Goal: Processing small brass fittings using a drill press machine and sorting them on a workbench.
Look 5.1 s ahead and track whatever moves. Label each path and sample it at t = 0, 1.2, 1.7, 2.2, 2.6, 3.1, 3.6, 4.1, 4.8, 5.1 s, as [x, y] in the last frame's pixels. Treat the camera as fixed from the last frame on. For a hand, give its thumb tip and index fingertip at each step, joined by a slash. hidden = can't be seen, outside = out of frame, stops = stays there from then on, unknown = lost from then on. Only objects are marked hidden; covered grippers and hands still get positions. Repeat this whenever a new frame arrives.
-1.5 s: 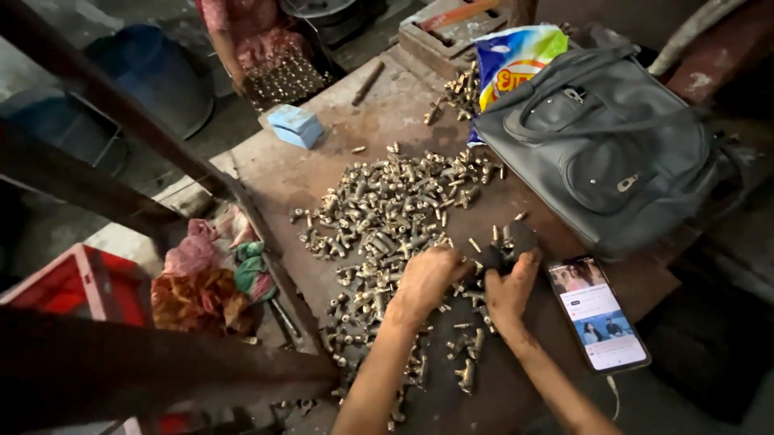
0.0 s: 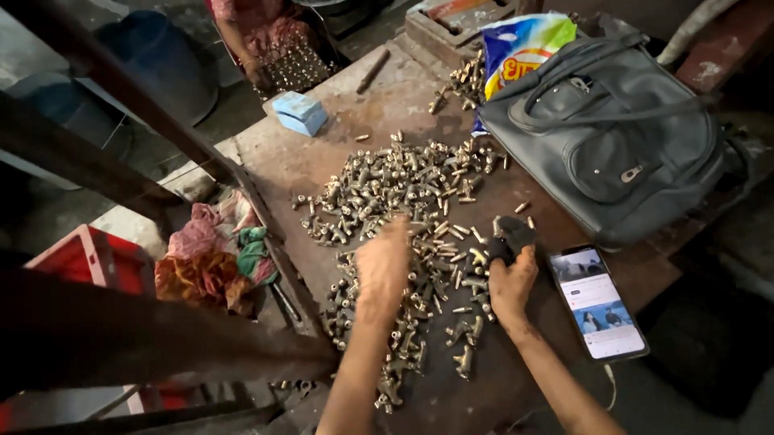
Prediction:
handful of small brass pins: hidden [530, 288] [526, 299] [523, 297] [523, 292] [485, 258] [481, 233] [511, 283] [498, 319] [495, 306]
left hand: [407, 213]/[409, 238] [467, 241]/[474, 239] [459, 262]/[463, 239] [462, 274]/[471, 243] [458, 252]/[456, 239] [472, 262]/[488, 224] [424, 279]/[432, 267] [445, 277]/[446, 268] [466, 309]/[459, 285] [458, 289]/[460, 282]
right hand: [501, 254]/[508, 227] [542, 266]/[527, 256] [532, 286]/[517, 267] [527, 288]/[519, 272] [529, 279]/[514, 260] [492, 252]/[474, 237] [492, 215]/[476, 205] [524, 264]/[506, 247] [511, 300]/[494, 285] [506, 287]/[491, 273]

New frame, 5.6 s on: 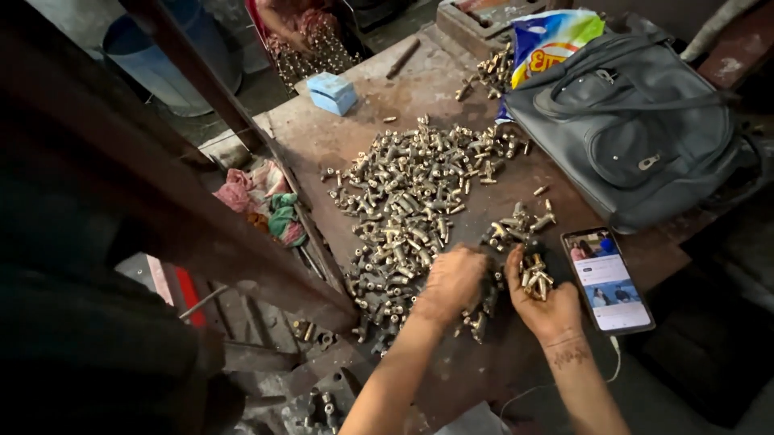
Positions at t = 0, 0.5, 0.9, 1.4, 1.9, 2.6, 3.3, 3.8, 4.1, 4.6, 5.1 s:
left hand: [472, 271]/[478, 267] [461, 288]/[465, 286] [460, 276]/[463, 263] [447, 218]/[455, 207] [441, 184]/[433, 182] [446, 206]/[446, 200] [448, 216]/[449, 213] [444, 230]/[450, 228] [441, 235]/[450, 231] [448, 234]/[451, 234] [524, 240]/[529, 228]

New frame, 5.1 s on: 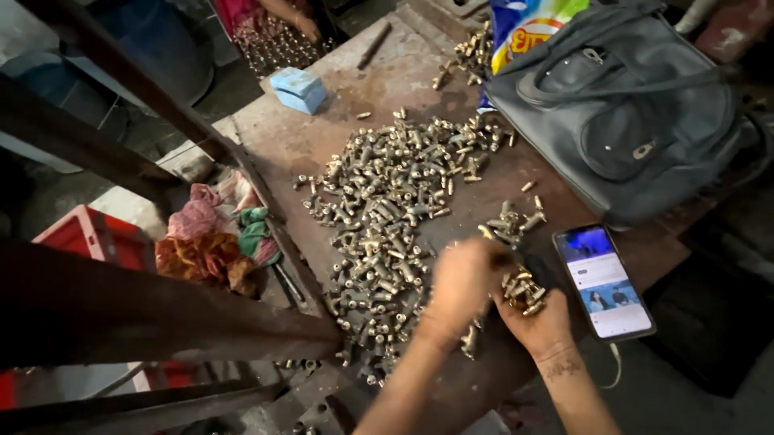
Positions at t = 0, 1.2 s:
left hand: [500, 270]/[506, 256] [453, 164]/[452, 155]

